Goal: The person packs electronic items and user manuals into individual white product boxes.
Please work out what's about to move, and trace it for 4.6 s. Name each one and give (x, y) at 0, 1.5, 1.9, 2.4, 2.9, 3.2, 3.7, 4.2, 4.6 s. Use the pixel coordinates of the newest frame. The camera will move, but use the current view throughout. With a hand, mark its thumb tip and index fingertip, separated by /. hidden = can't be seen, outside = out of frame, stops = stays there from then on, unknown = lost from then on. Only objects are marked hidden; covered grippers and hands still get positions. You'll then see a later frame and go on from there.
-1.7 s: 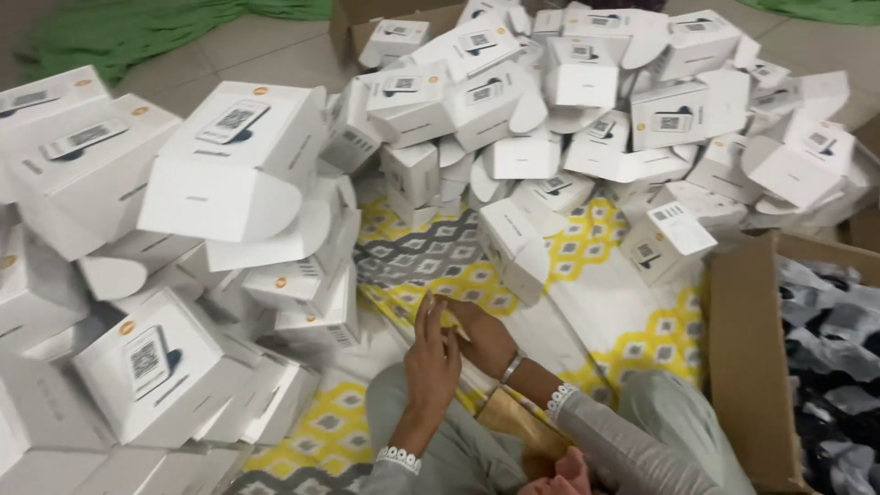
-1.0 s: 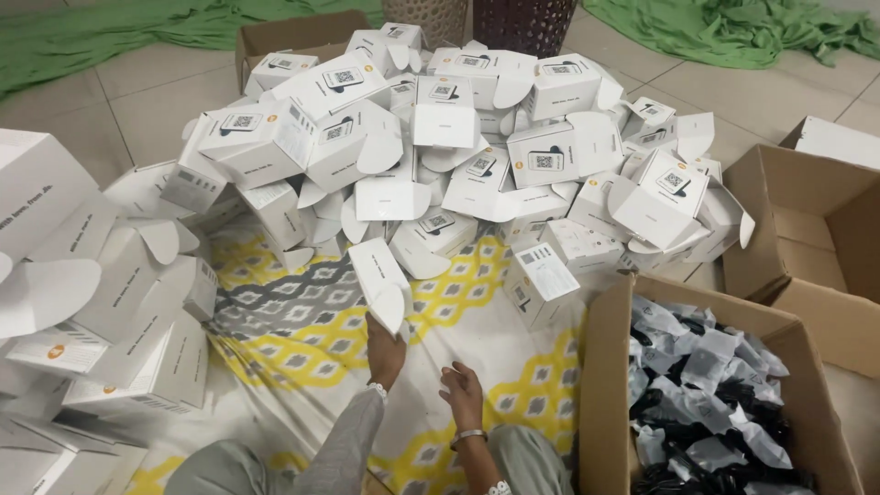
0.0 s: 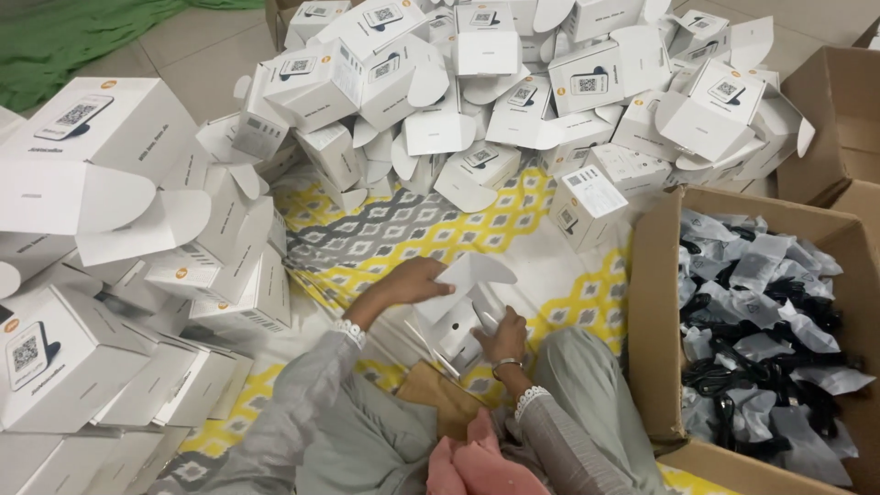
white product box: (458, 322) (434, 325) (434, 330) (436, 339) stops
coiled black cable: hidden hidden hidden hidden hidden hidden (698, 312) (418, 302) (425, 333)
adapter in translucent wrap: hidden hidden hidden hidden hidden hidden (723, 315) (540, 299) (464, 326)
left hand: (451, 290)/(437, 281) (444, 338)/(445, 321) (456, 359)/(452, 347) (515, 308)/(509, 286) (699, 333)/(701, 306) (663, 321)/(664, 311) (687, 314)/(678, 298) (420, 308)/(411, 298) (426, 340)/(418, 328)
right hand: (471, 332)/(508, 308) (459, 356)/(460, 345) (462, 361)/(465, 360) (547, 297)/(545, 289) (740, 324)/(753, 313) (695, 322)/(703, 295) (699, 321)/(705, 320) (546, 305)/(548, 299) (472, 327)/(472, 321)

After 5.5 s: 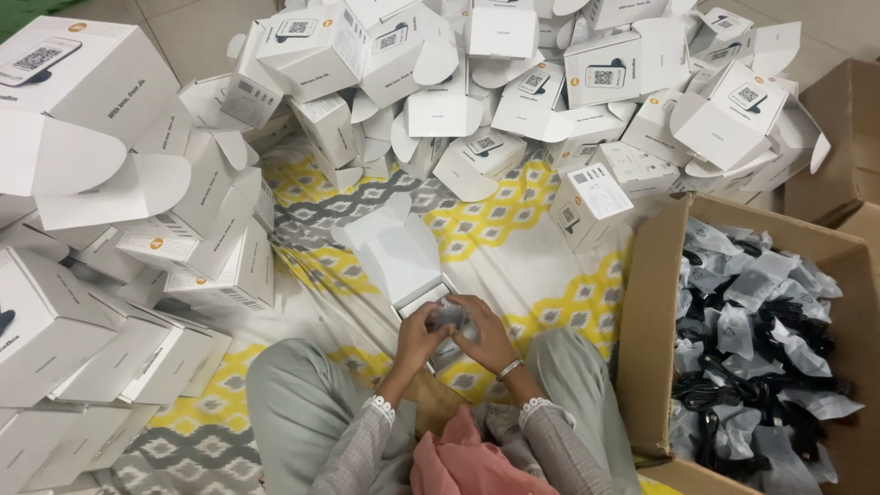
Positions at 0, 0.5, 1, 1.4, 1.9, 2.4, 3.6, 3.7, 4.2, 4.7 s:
white product box: (432, 316) (432, 316) (432, 316) (432, 316) (432, 316) (432, 316) (432, 316) (432, 316) (438, 326) (432, 335)
coiled black cable: (437, 319) (429, 306) (433, 319) (433, 323) (431, 324) (429, 328) (427, 329) (420, 331) (423, 330) hidden
adapter in translucent wrap: (457, 319) (446, 309) (450, 322) (444, 322) (444, 323) (448, 324) (443, 325) (439, 325) (442, 328) (432, 322)
left hand: (453, 327)/(441, 309) (440, 304)/(433, 295) (435, 323)/(418, 315) (442, 337)/(421, 317) (446, 334)/(426, 320) (447, 337)/(427, 325) (428, 331)/(423, 321) (427, 333)/(410, 327) (417, 326)/(406, 293) (419, 316)/(410, 294)
right hand: (453, 330)/(450, 296) (447, 329)/(449, 290) (443, 338)/(440, 309) (443, 333)/(438, 311) (445, 333)/(441, 313) (445, 333)/(445, 319) (446, 330)/(442, 315) (444, 330)/(441, 319) (439, 363)/(441, 336) (444, 336)/(439, 332)

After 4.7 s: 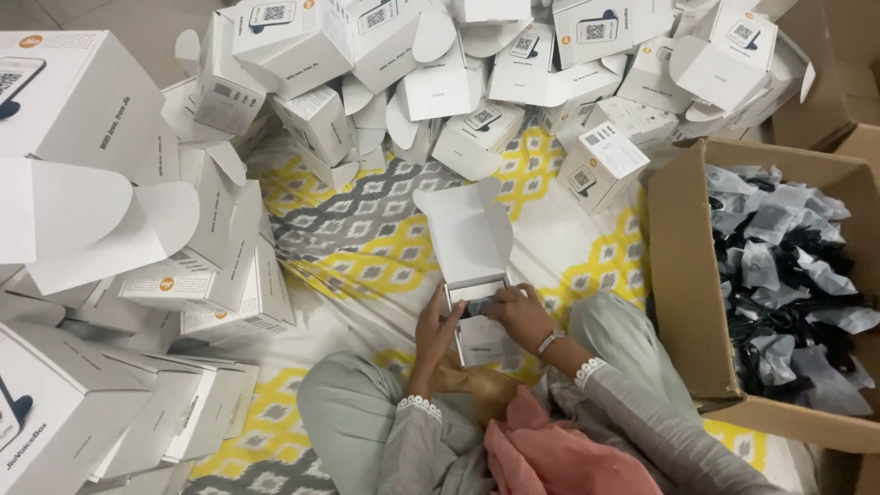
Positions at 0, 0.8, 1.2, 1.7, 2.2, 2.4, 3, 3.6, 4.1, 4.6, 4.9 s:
white product box: (478, 319) (483, 319) (484, 315) (488, 309) (493, 308) (493, 314) (486, 333) (483, 292) (471, 291) (392, 304) (67, 359)
left hand: (465, 303)/(446, 282) (467, 298)/(451, 287) (455, 291)/(451, 280) (452, 303)/(444, 265) (428, 272)/(449, 260) (447, 271)/(463, 266) (456, 310)/(456, 306) (449, 269)/(454, 259) (455, 300)/(416, 274) (424, 344)/(352, 313) (176, 400)/outside
right hand: (493, 318)/(485, 315) (493, 341)/(482, 289) (496, 323)/(486, 285) (499, 320)/(491, 285) (536, 323)/(523, 314) (548, 326)/(527, 309) (501, 329)/(503, 324) (520, 262)/(499, 266) (517, 329)/(513, 316) (433, 304)/(430, 268) (200, 382)/(189, 281)

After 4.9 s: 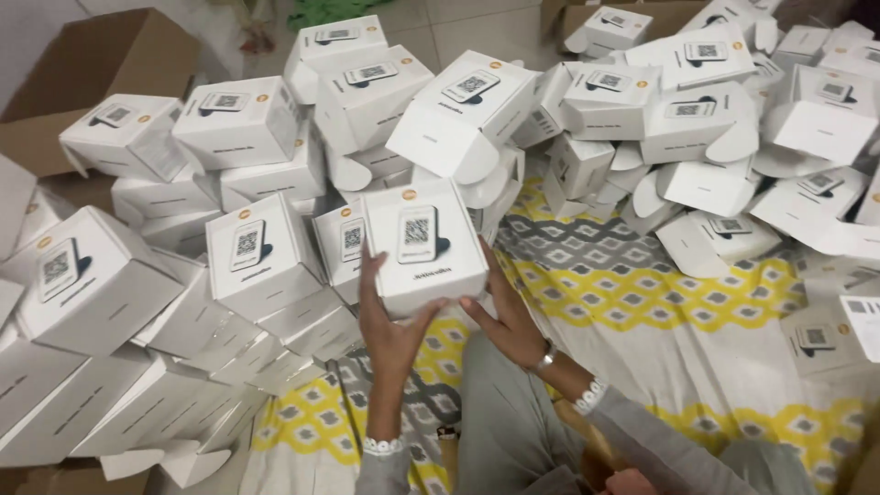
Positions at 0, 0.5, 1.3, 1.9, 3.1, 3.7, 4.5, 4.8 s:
white product box: (424, 247) (324, 222) hidden hidden hidden hidden hidden hidden
white product box: (833, 341) (833, 341) (820, 339) (692, 344) (607, 379) (653, 368) (627, 370) (620, 371)
left hand: (446, 301)/(383, 255) (345, 264)/(312, 240) (741, 385)/(751, 362) (649, 366)/(622, 350) (588, 401)/(584, 396) (664, 382)/(670, 382) (681, 329)/(681, 316) (605, 363)/(619, 341)
right hand: (462, 300)/(485, 240) (381, 277)/(381, 223) (776, 354)/(825, 332) (736, 359)/(769, 347) (658, 401)/(653, 390) (617, 416)/(630, 395) (612, 426)/(618, 404) (613, 424)/(618, 389)

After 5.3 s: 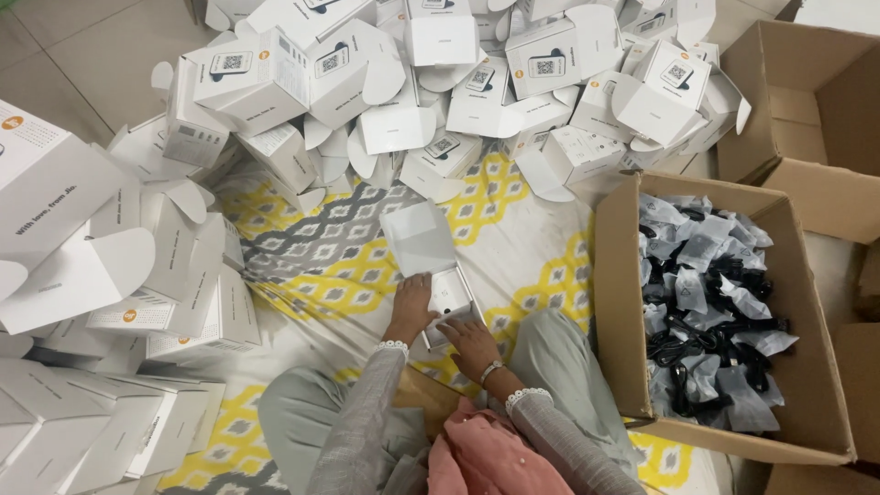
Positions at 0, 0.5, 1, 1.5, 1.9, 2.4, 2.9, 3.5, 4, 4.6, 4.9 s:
coiled black cable: hidden hidden hidden hidden hidden (643, 298) (630, 297) (441, 269) (439, 286) (426, 302) (426, 302)
adapter in translucent wrap: hidden hidden hidden hidden hidden hidden hidden (562, 301) (483, 304) (469, 315) (470, 315)
left hand: (434, 315)/(426, 274) (437, 329)/(439, 314) (440, 333)/(440, 331) (559, 270)/(562, 263) (643, 320)/(623, 321) (631, 286)/(616, 311) (624, 286)/(630, 292) (447, 284)/(440, 281) (441, 288)/(437, 274) (460, 319)/(458, 299) (473, 333)/(466, 302)
right hand: (453, 357)/(439, 324) (453, 357)/(444, 331) (453, 359)/(446, 340) (571, 296)/(567, 285) (681, 330)/(692, 306) (656, 291)/(657, 286) (612, 305)/(626, 298) (577, 281)/(561, 275) (470, 311)/(479, 284) (483, 304)/(478, 283) (470, 303)/(462, 285)

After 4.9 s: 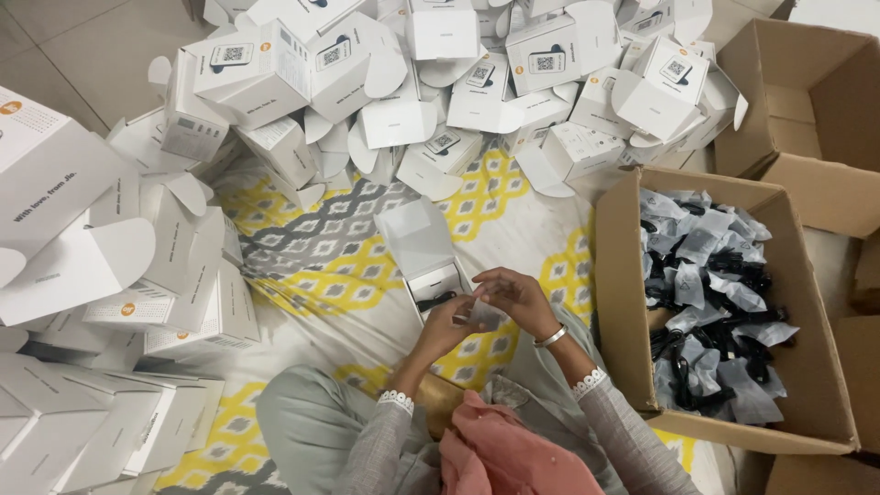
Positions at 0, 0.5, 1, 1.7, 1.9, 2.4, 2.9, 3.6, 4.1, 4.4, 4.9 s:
adapter in translucent wrap: (483, 312) (458, 307) (445, 289) (440, 299) stops
left hand: (484, 330)/(477, 300) (453, 311)/(449, 301) (439, 288)/(429, 285) (429, 319)/(421, 290) (430, 319)/(420, 291) (426, 317)/(422, 294) stops
right hand: (484, 299)/(476, 281) (473, 326)/(470, 287) (451, 303)/(440, 271) (456, 304)/(445, 284) (456, 302)/(446, 284) (457, 301)/(444, 281) (451, 305)/(447, 282) (448, 304)/(433, 287) (448, 304)/(434, 287) (449, 298)/(439, 283) (449, 301)/(441, 287)

